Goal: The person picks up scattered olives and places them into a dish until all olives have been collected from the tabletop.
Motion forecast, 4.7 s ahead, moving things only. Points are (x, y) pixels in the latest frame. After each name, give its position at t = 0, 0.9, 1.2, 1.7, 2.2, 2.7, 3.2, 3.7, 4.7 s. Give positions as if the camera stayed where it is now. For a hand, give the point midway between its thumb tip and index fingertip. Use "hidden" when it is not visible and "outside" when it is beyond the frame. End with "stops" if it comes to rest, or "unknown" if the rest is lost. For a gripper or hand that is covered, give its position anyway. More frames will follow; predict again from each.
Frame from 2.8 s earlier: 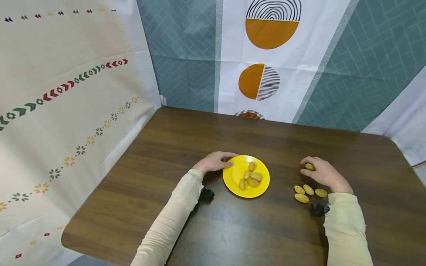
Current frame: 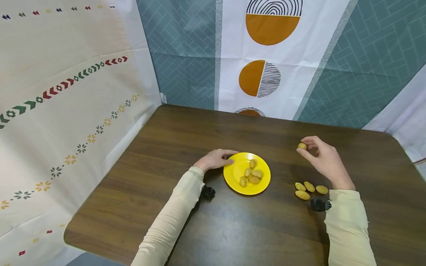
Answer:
yellow-green olive: (302, 146) (277, 153) (268, 157) (258, 162) (256, 167) stops
right hand: (299, 146) (273, 156) (263, 160) (255, 167) (253, 170) (258, 171) (266, 170) (279, 171) (303, 185)

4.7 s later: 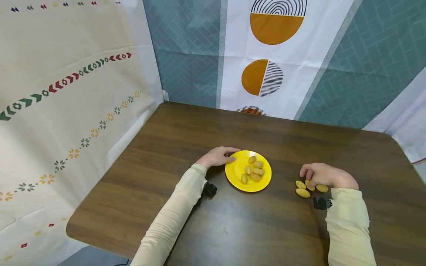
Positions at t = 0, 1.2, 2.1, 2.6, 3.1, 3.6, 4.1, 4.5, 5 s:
yellow-green olive: (310, 185) (297, 157) (283, 157) (269, 157) (259, 159) (257, 161) stops
right hand: (304, 183) (295, 161) (281, 161) (267, 162) (257, 163) (256, 165) (256, 167) (259, 168) (266, 168)

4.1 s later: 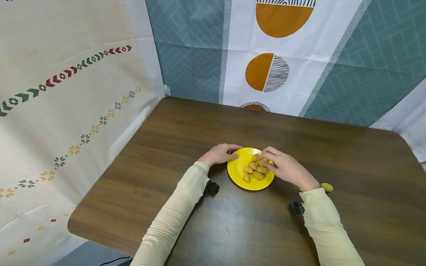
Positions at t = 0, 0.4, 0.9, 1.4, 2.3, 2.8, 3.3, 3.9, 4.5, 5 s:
yellow-green olive: (305, 184) (305, 184) (305, 184) (305, 184) (305, 184) (305, 182) (302, 162) (303, 151) (283, 152) (271, 155)
right hand: (260, 165) (263, 166) (270, 166) (287, 168) (297, 181) (298, 182) (299, 162) (301, 155) (281, 156) (269, 159)

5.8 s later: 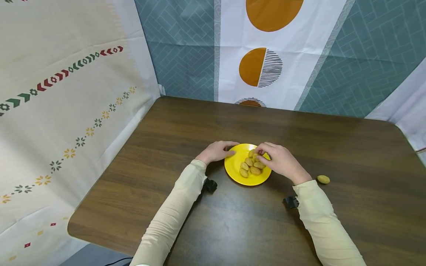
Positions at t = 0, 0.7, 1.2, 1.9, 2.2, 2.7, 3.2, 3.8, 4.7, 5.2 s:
yellow-green olive: (324, 179) (324, 179) (324, 179) (324, 179) (324, 179) (324, 179) (324, 179) (325, 179) (314, 152) (309, 151)
right hand: (255, 157) (257, 159) (260, 156) (269, 160) (278, 161) (295, 163) (311, 169) (315, 176) (311, 149) (305, 148)

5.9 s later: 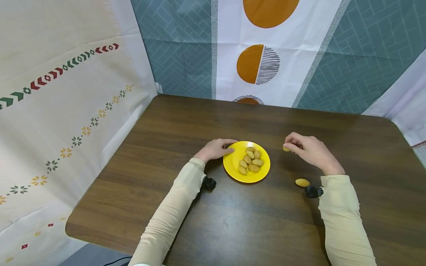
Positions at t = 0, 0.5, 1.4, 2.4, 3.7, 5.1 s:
yellow-green olive: (287, 148) (274, 144) (256, 154) stops
yellow-green olive: (302, 183) (302, 183) (302, 183) (302, 183) (302, 183) (294, 158)
right hand: (284, 147) (271, 147) (255, 157) (259, 159) (295, 176) (291, 160)

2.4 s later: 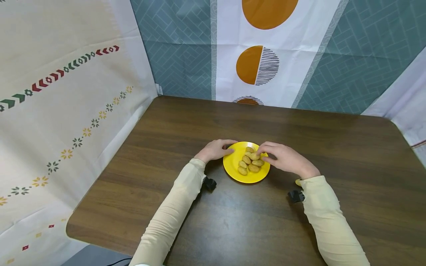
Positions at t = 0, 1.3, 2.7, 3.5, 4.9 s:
yellow-green olive: (298, 182) (298, 182) (293, 158) (289, 149) (268, 148)
right hand: (259, 160) (295, 176) (290, 161) (286, 151) (267, 149)

